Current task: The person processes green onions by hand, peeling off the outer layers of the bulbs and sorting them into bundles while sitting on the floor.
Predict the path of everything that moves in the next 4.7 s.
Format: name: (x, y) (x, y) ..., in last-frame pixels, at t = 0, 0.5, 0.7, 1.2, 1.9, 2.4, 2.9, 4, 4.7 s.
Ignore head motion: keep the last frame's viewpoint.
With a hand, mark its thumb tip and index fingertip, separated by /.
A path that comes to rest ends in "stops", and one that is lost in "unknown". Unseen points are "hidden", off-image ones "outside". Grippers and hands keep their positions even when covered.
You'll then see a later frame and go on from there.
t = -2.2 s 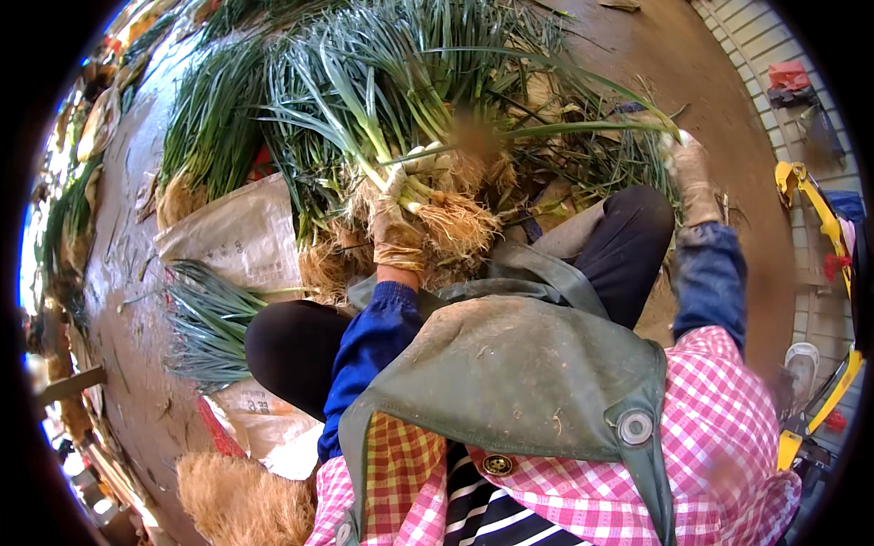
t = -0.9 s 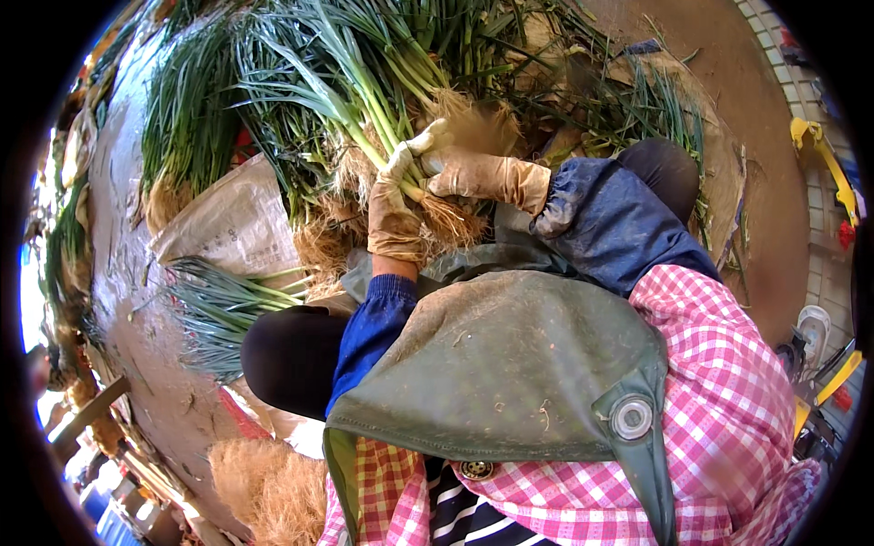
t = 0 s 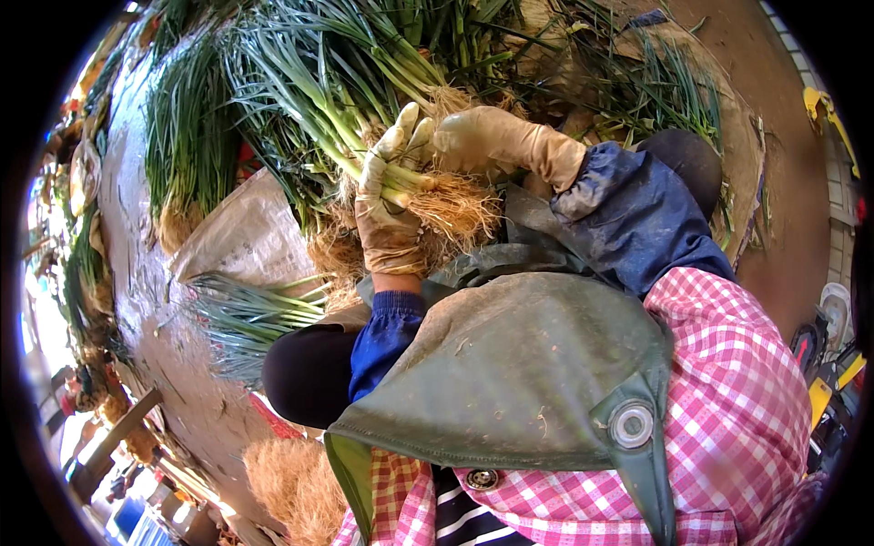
bunch of green onions: (352, 143) (369, 143) (367, 147) (373, 146) (366, 143) (320, 142) (351, 153) (366, 157) (373, 149)
left hand: (382, 153)/(403, 126) (404, 152)/(422, 143) (412, 152)/(432, 140) (406, 153)/(428, 139) (400, 149)/(420, 138) (360, 142)/(387, 134) (393, 163)/(397, 150) (415, 166)/(418, 164) (402, 175)/(412, 165)
right hand: (443, 157)/(445, 157) (427, 183)/(421, 170) (431, 175)/(421, 171) (429, 176)/(411, 182) (429, 163)/(423, 168) (459, 197)/(459, 200) (389, 120)/(421, 119) (516, 139)/(522, 147) (430, 130)/(440, 125)

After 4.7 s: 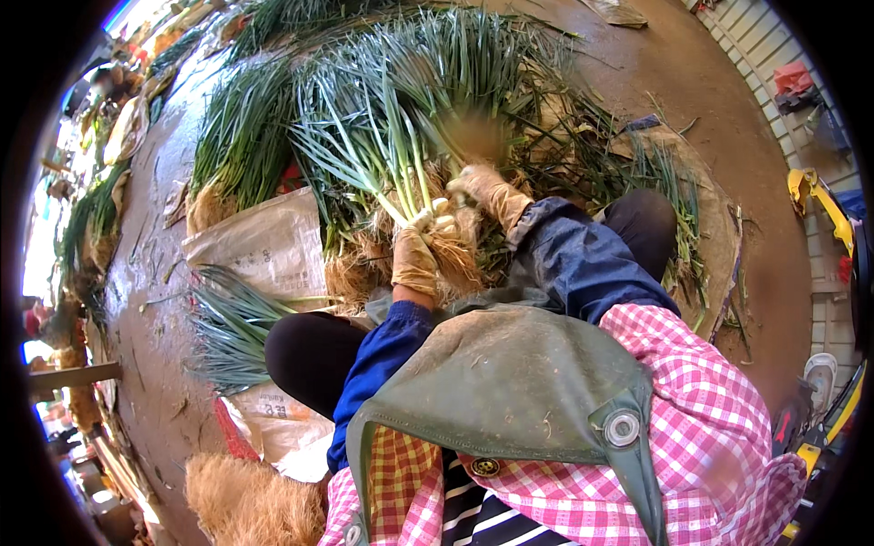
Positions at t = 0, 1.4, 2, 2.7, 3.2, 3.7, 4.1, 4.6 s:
bunch of green onions: (400, 191) (395, 214) (390, 208) (387, 209) (398, 206) (413, 195) (385, 189) (392, 192)
left hand: (418, 215)/(427, 211) (430, 243)/(434, 240) (424, 227)/(437, 221) (416, 227)/(422, 225) (437, 227)/(444, 223) (436, 215)/(444, 207) (424, 204)/(431, 193) (425, 211)/(432, 200)
right hand: (443, 189)/(451, 188) (425, 233)/(424, 240) (461, 276)/(460, 270) (422, 226)/(421, 237) (420, 173)/(422, 185) (674, 186)/(674, 181) (470, 142)/(477, 136) (464, 145)/(467, 152)

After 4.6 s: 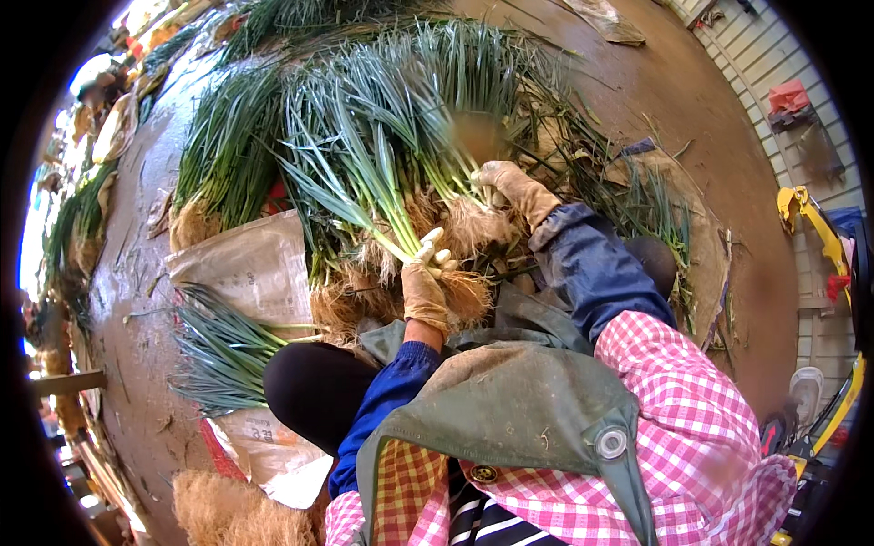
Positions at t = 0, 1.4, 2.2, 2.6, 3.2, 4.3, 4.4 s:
bunch of green onions: (393, 221) (406, 222) (412, 227) (404, 224) (409, 229) (407, 226) (414, 223)
left hand: (427, 244)/(435, 232) (436, 246)/(447, 247) (448, 246)/(450, 246) (439, 242)/(445, 233) (445, 249)/(450, 247) stops
right hand: (471, 175)/(474, 182) (459, 204)/(446, 211) (426, 196)/(429, 204) (496, 191)/(484, 201) (422, 212)/(425, 217) (451, 246)/(462, 241) (451, 251)/(454, 246)

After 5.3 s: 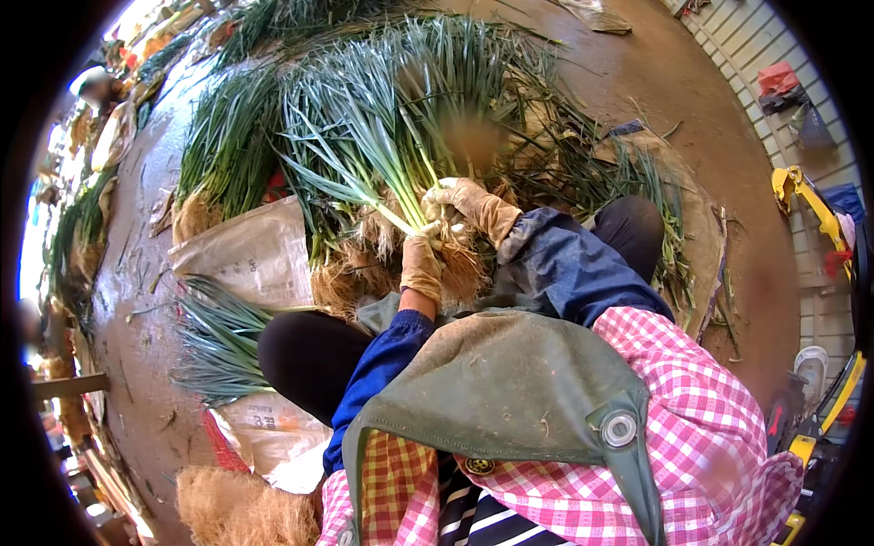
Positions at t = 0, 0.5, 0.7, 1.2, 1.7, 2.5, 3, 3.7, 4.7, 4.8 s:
bunch of green onions: (400, 198) (392, 197) (390, 196) (416, 189) (395, 201) (373, 200) (381, 197) (402, 204) (371, 210) (371, 210)
peeled green onion leaf: (426, 161) (654, 138) hidden hidden hidden hidden hidden hidden hidden hidden
left hand: (428, 223)/(433, 226) (421, 217)/(426, 209) (416, 213)/(421, 208) (432, 217)/(437, 209) (425, 214)/(431, 212) (413, 208)/(413, 215) (413, 206)/(420, 200) (432, 221)/(436, 219) (407, 223)/(404, 219) (402, 224)/(399, 220)
right hand: (427, 195)/(424, 200) (681, 187)/(684, 190) (664, 209)/(672, 206) (466, 179)/(471, 181) (444, 234)/(443, 221) (520, 277)/(519, 271) (423, 195)/(427, 201) (415, 176)/(417, 188) (531, 123)/(514, 128) (543, 123)/(522, 126)

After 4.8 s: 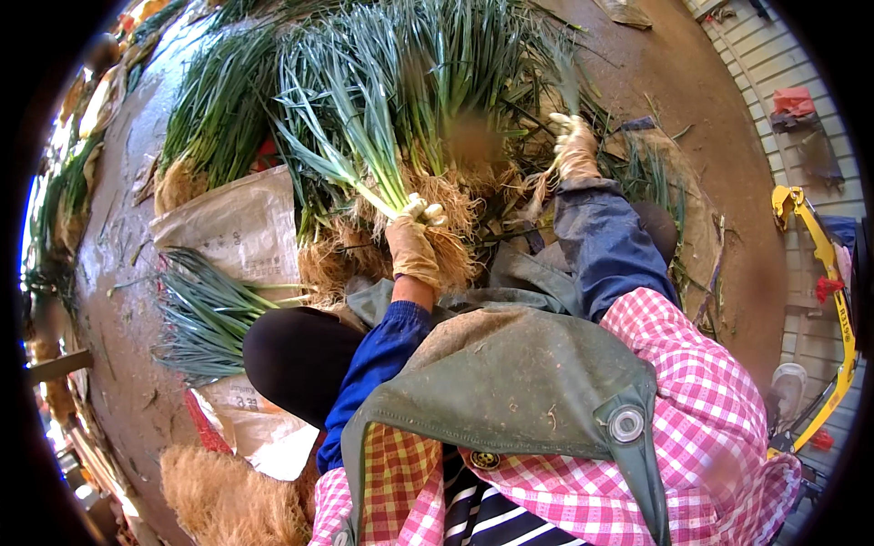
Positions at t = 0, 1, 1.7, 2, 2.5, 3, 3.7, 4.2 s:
bunch of green onions: (382, 182) (382, 179) (388, 188) (391, 182) (396, 180) (396, 179) (413, 170) (383, 175)
small handful of green onions: (569, 102) (436, 112) (441, 93) (561, 36) (487, 112) (548, 93) (441, 180) (566, 124)
left hand: (415, 201)/(412, 196) (418, 197)/(415, 190) (427, 203)/(423, 200) (429, 201)/(425, 197) (431, 197)/(430, 191) (434, 195)/(435, 187) (446, 189)/(451, 189) (415, 181)/(420, 177)
right hand: (577, 113)/(554, 112) (435, 127)/(431, 130) (461, 113)/(436, 119) (583, 57)/(548, 65) (526, 132)/(533, 139) (604, 108)/(582, 132) (458, 208)/(456, 215) (583, 149)/(563, 161)

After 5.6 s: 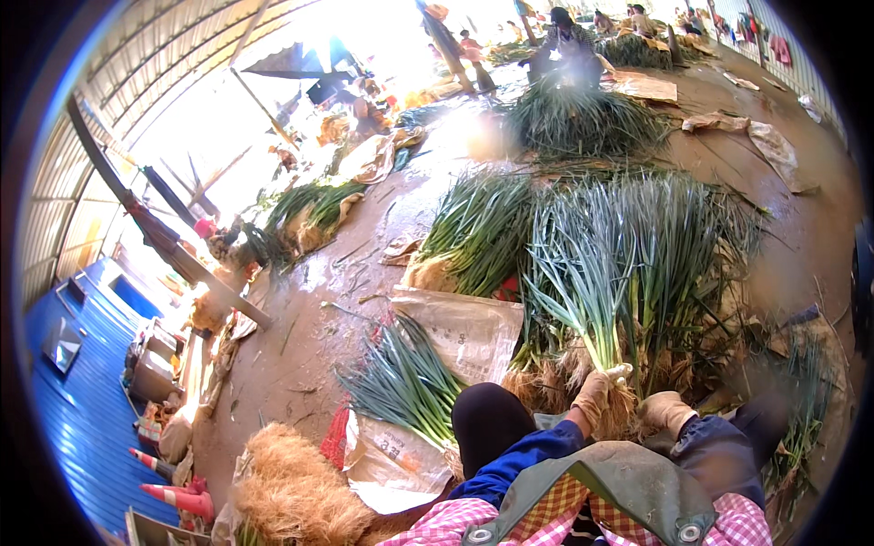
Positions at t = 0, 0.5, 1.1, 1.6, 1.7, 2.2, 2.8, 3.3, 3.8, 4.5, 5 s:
left hand: (625, 367)/(626, 369) (622, 376)/(624, 378) (624, 361)/(630, 359) (625, 381)/(628, 379) (618, 389)/(621, 388) (617, 363)/(621, 366) (611, 373)/(613, 370) (624, 373)/(628, 370) (613, 372)/(616, 367) (606, 361)/(611, 361) (609, 365)/(614, 364)
right hand: (643, 427)/(644, 419) (624, 360)/(622, 364) (657, 353)/(653, 363) (629, 365)/(627, 370) (613, 375)/(617, 365) (622, 267)/(614, 271) (619, 383)/(630, 385) (613, 306)/(619, 313) (605, 361)/(606, 370) (669, 418)/(676, 409) (619, 334)/(629, 342)

